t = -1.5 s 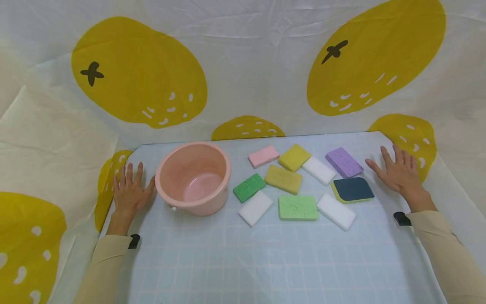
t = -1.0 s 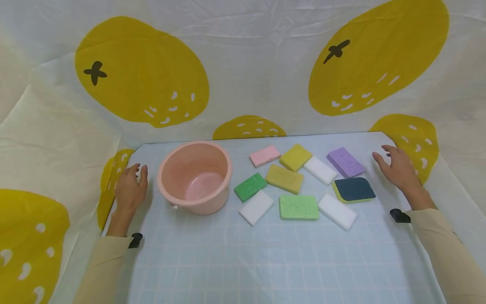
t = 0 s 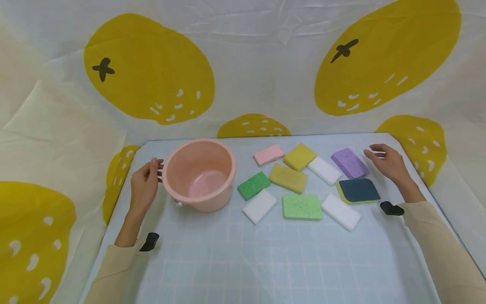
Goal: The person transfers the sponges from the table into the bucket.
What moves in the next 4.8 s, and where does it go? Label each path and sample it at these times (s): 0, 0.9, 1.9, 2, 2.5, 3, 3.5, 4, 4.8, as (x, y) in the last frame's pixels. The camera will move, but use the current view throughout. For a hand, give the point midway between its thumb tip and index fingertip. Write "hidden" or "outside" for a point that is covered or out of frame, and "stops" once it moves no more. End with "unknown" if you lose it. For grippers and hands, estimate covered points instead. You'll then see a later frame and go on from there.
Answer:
purple sponge: (349, 163) (349, 163) (349, 159) (348, 158) (341, 152) (330, 146) (313, 140) (292, 134) (246, 138)
left hand: (156, 161) (165, 166) stops
right hand: (371, 148) (356, 159) (357, 153) (357, 152) (350, 145) (339, 139) (321, 131) (300, 126) (253, 129)

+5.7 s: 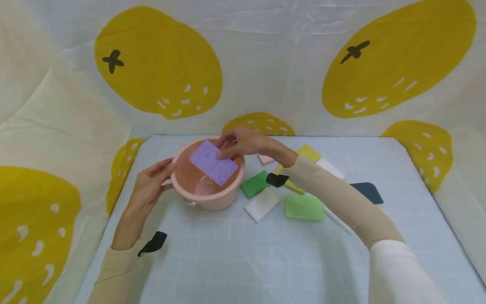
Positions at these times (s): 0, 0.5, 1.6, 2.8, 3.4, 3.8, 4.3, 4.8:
purple sponge: (213, 163) (206, 181) (213, 186) stops
right hand: (215, 154) (204, 175) (206, 177) (240, 146) (267, 158) (283, 172) (295, 190) (296, 202)

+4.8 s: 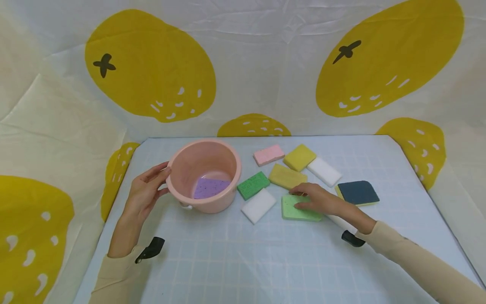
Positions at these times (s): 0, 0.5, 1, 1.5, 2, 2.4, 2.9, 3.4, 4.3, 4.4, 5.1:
light green sponge: (301, 208) (302, 211) (300, 212) (294, 202) (286, 187) (278, 174) (262, 160) (237, 153) (205, 168) (204, 170) (209, 186)
right hand: (292, 202) (293, 206) (295, 202) (294, 188) (290, 173) (284, 161) (268, 146) (243, 138) (206, 155) (204, 158) (201, 180)

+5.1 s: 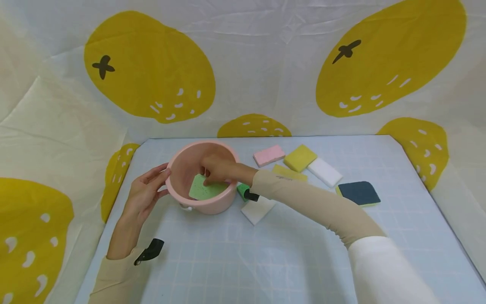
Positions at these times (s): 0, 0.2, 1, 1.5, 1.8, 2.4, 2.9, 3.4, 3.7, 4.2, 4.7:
white sponge: (257, 209) (257, 209) (257, 209) (257, 209) (257, 209) (257, 209) (257, 209) (257, 209) (258, 207) (266, 212) (273, 216)
right hand: (200, 181) (201, 182) (201, 168) (214, 155) (226, 153) (250, 161) (256, 179) (254, 196) (255, 204) (262, 210) (271, 210)

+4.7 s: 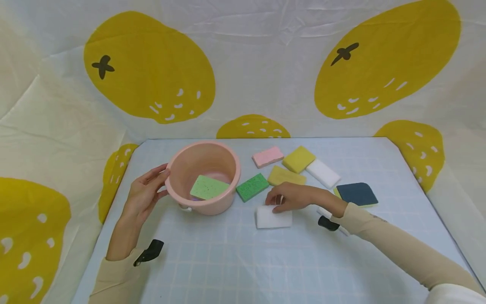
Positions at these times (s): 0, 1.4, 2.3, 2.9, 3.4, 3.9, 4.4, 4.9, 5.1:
white sponge: (273, 216) (267, 183) (237, 159) (214, 161) (203, 173) (201, 185) stops
right hand: (270, 211) (272, 175) (243, 152) (218, 154) (206, 167) (200, 179) (201, 185) (202, 175) (204, 171)

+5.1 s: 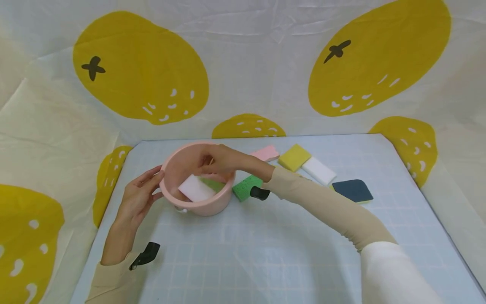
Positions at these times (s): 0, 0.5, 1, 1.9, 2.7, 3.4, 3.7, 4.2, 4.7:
dark green sponge: (245, 188) (245, 188) (245, 188) (245, 188) (245, 188) (250, 187) (254, 189) (261, 187) (265, 184)
right hand: (198, 171) (208, 159) (225, 150) (245, 159) (243, 180) (245, 187) (249, 189) (258, 186) (264, 179)

